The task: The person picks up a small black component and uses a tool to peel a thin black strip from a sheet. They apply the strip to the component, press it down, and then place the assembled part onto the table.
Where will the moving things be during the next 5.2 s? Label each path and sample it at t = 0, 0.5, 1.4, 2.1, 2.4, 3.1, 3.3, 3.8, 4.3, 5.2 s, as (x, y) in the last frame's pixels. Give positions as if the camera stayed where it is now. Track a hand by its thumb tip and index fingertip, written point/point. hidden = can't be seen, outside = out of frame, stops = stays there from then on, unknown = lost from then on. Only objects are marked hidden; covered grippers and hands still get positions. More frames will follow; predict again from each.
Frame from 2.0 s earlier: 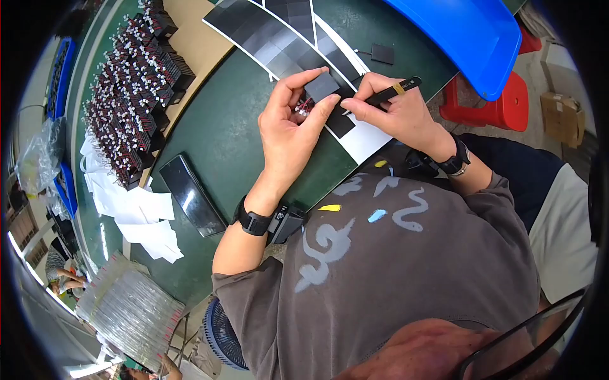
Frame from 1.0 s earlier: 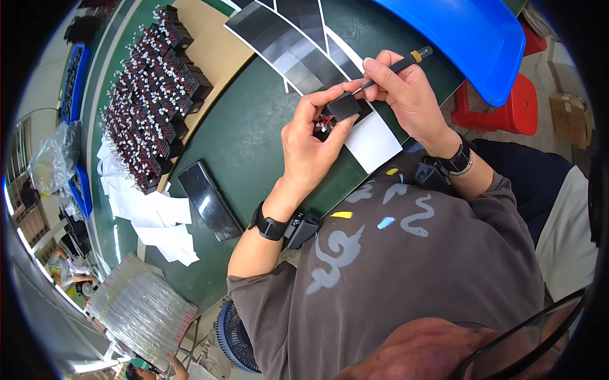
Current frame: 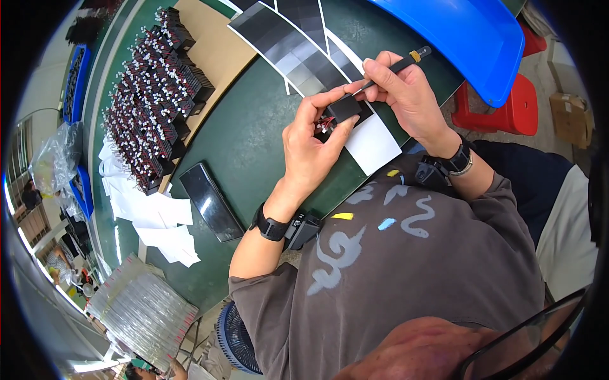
black tweezers with yellow band: (390, 71) (391, 69) (399, 67) (385, 147) (447, 74) (492, 99) (448, 64) (420, 87) (404, 82) (405, 83)
stack of small black wired components: (341, 111) (341, 111) (346, 108) (341, 106) (343, 93) (384, 88) (346, 79) (344, 96) (345, 89) (346, 90)
small black wired component: (344, 108) (344, 108) (348, 106) (339, 103) (356, 94) (401, 73) (400, 62) (385, 66) stops
small black wired component: hidden hidden hidden hidden hidden (384, 87) (343, 76) (346, 94) (346, 87) (348, 87)
left hand: (353, 119)/(337, 96) (354, 119)/(338, 95) (357, 118)/(347, 91) (348, 118)/(340, 85) (337, 94)/(341, 73) (388, 98)/(375, 72) (353, 84)/(337, 61) (355, 107)/(340, 85) (355, 99)/(342, 78) (357, 99)/(344, 78)
right hand: (374, 63)/(377, 83) (371, 63)/(375, 80) (379, 61)/(383, 76) (364, 140)/(348, 131) (423, 54)/(403, 53) (450, 85)/(462, 73) (432, 66)/(443, 59) (398, 93)/(395, 93) (374, 88)/(384, 89) (375, 88)/(387, 90)

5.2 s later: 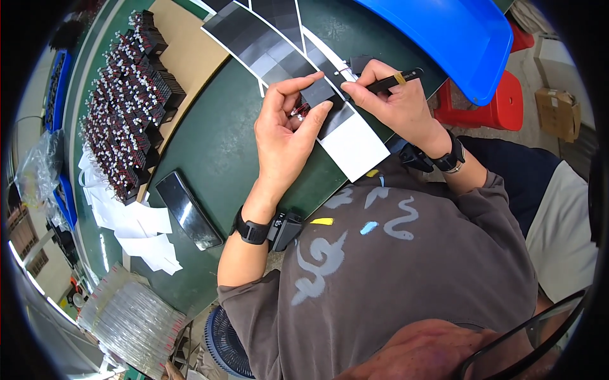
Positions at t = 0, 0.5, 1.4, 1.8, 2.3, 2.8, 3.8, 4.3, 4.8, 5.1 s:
black tweezers with yellow band: (384, 85) (394, 116) (382, 80) (410, 93) (393, 86) (393, 88) (396, 93) (392, 141) (395, 96) (394, 93)
left hand: (328, 105)/(313, 81) (329, 105)/(315, 80) (320, 112)/(322, 99) (321, 109)/(322, 93) (333, 105)/(319, 71) (333, 106)/(320, 73) (335, 107)/(322, 75) (331, 110)/(316, 78) (334, 107)/(321, 76) (336, 107)/(323, 75)
right hand: (349, 91)/(363, 94) (356, 113)/(365, 109) (358, 73)/(350, 86) (379, 85)/(376, 91) (357, 93)/(369, 92) (357, 96)/(369, 95) (361, 106)/(373, 104) (360, 143)/(369, 134) (362, 106)/(370, 103) (361, 104)/(370, 102)

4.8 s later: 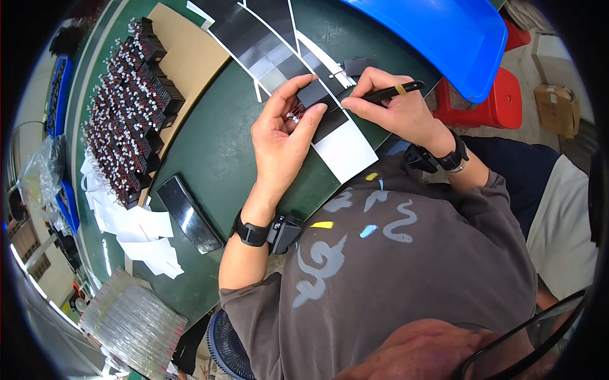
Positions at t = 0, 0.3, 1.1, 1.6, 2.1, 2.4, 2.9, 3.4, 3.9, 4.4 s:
black tweezers with yellow band: (383, 95) (382, 92) (404, 83) (365, 65) (364, 64) (367, 62) (373, 60) (374, 60) (374, 61) (350, 123)
stack of small black wired components: (310, 96) (311, 96) (307, 100) (307, 102) (307, 102) (310, 100) (314, 98) (311, 100) (314, 100) (300, 108)
small black wired component: (312, 93) (313, 94) (309, 97) (310, 99) (311, 99) (313, 97) (317, 96) (315, 97) (317, 98) (301, 106)
left hand: (323, 108)/(309, 78) (324, 108)/(311, 78) (316, 113)/(277, 67) (316, 114)/(277, 65) (316, 114)/(278, 67) (318, 114)/(280, 66) (322, 111)/(287, 63) (322, 113)/(295, 71) (328, 113)/(312, 82) (318, 118)/(306, 80)
right hand: (350, 107)/(359, 103) (350, 104)/(358, 102) (376, 81)/(385, 96) (345, 60)/(342, 73) (342, 63)/(337, 72) (343, 59)/(346, 74) (347, 57)/(353, 73) unknown

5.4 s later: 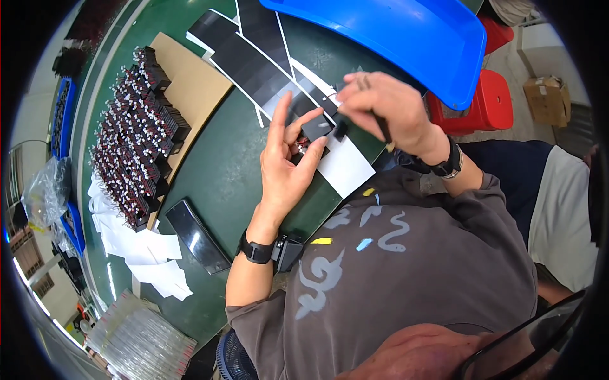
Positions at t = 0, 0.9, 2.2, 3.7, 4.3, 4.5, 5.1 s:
black tweezers with yellow band: (380, 119) (394, 112) (350, 136) (330, 135) (328, 132) (327, 133) (315, 119)
stack of small black wired components: (314, 130) (300, 128) (287, 148) (273, 142) stops
small black wired component: (317, 127) (348, 91) stops
small black wired component: hidden (299, 125) (288, 145) (275, 140) stops
left hand: (321, 144)/(288, 97) (310, 136)/(281, 103) (297, 159)/(286, 134) (283, 152)/(272, 128) stops
right hand: (348, 116)/(350, 109) (373, 116)/(380, 111) (320, 152)/(325, 151) (300, 149)/(311, 144) (302, 143)/(315, 142) (300, 145)/(314, 143) (304, 113)/(310, 128)

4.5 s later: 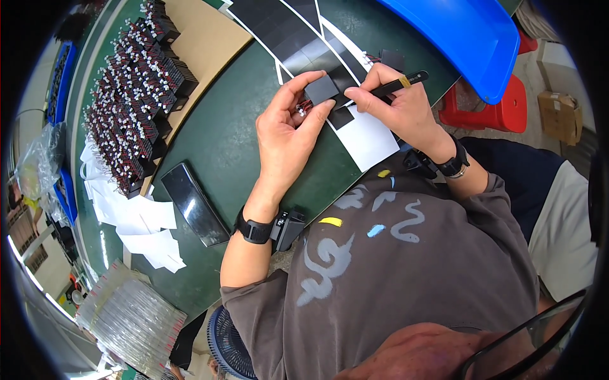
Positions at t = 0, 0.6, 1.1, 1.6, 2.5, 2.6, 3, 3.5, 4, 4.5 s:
black tweezers with yellow band: (386, 89) (387, 65) (375, 51) (376, 49) (388, 44) (389, 45) (399, 46) (376, 100) (445, 69) (439, 165)
stack of small black wired components: (319, 92) (319, 92) (318, 92) (316, 93) (325, 87) (325, 88) (320, 93) (322, 93) (346, 81) (353, 87)
sheet of black stickers: (319, 65) (319, 65) (319, 65) (319, 65) (319, 65) (319, 65) (319, 65) (319, 65) (319, 65) (330, 72)
small black wired component: (321, 89) (322, 91) (325, 91) (323, 92) (325, 89) (326, 91) (325, 93) (322, 94) (391, 52) (395, 54)
left hand: (331, 105)/(320, 74) (326, 109)/(316, 75) (328, 105)/(315, 75) (326, 108)/(314, 76) (336, 101)/(323, 69) (337, 102)/(324, 71) (332, 104)/(320, 75) (335, 107)/(324, 75) (354, 94)/(340, 66) (361, 102)/(347, 72)
right hand: (351, 98)/(367, 99) (375, 54)/(376, 76) (353, 44)/(361, 65) (348, 41)/(359, 65) (357, 37)/(369, 60) (357, 38)/(368, 60) (368, 39)/(363, 52) (352, 102)/(343, 83) (427, 65)/(431, 55) (413, 174)/(410, 153)

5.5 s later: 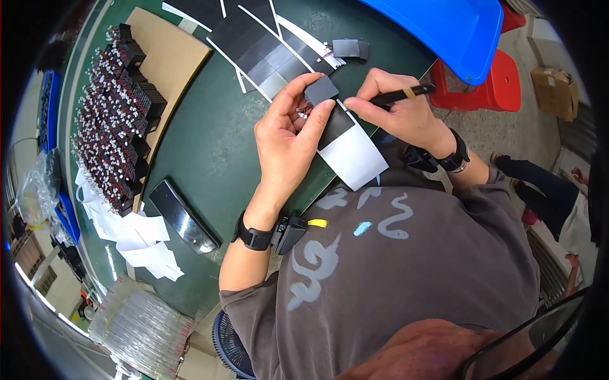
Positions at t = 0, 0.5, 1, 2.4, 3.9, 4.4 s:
black tweezers with yellow band: (392, 97) (400, 100) (390, 96) (400, 97) (401, 62) (405, 60)
left hand: (330, 105)/(318, 75) (331, 107)/(319, 77) (333, 107)/(321, 77) (336, 112)/(326, 81) stops
right hand: (350, 103)/(367, 102) (359, 107)/(374, 106) (352, 104)/(368, 105) (363, 101)/(377, 104) (366, 57)/(373, 73) (367, 54)/(376, 72)

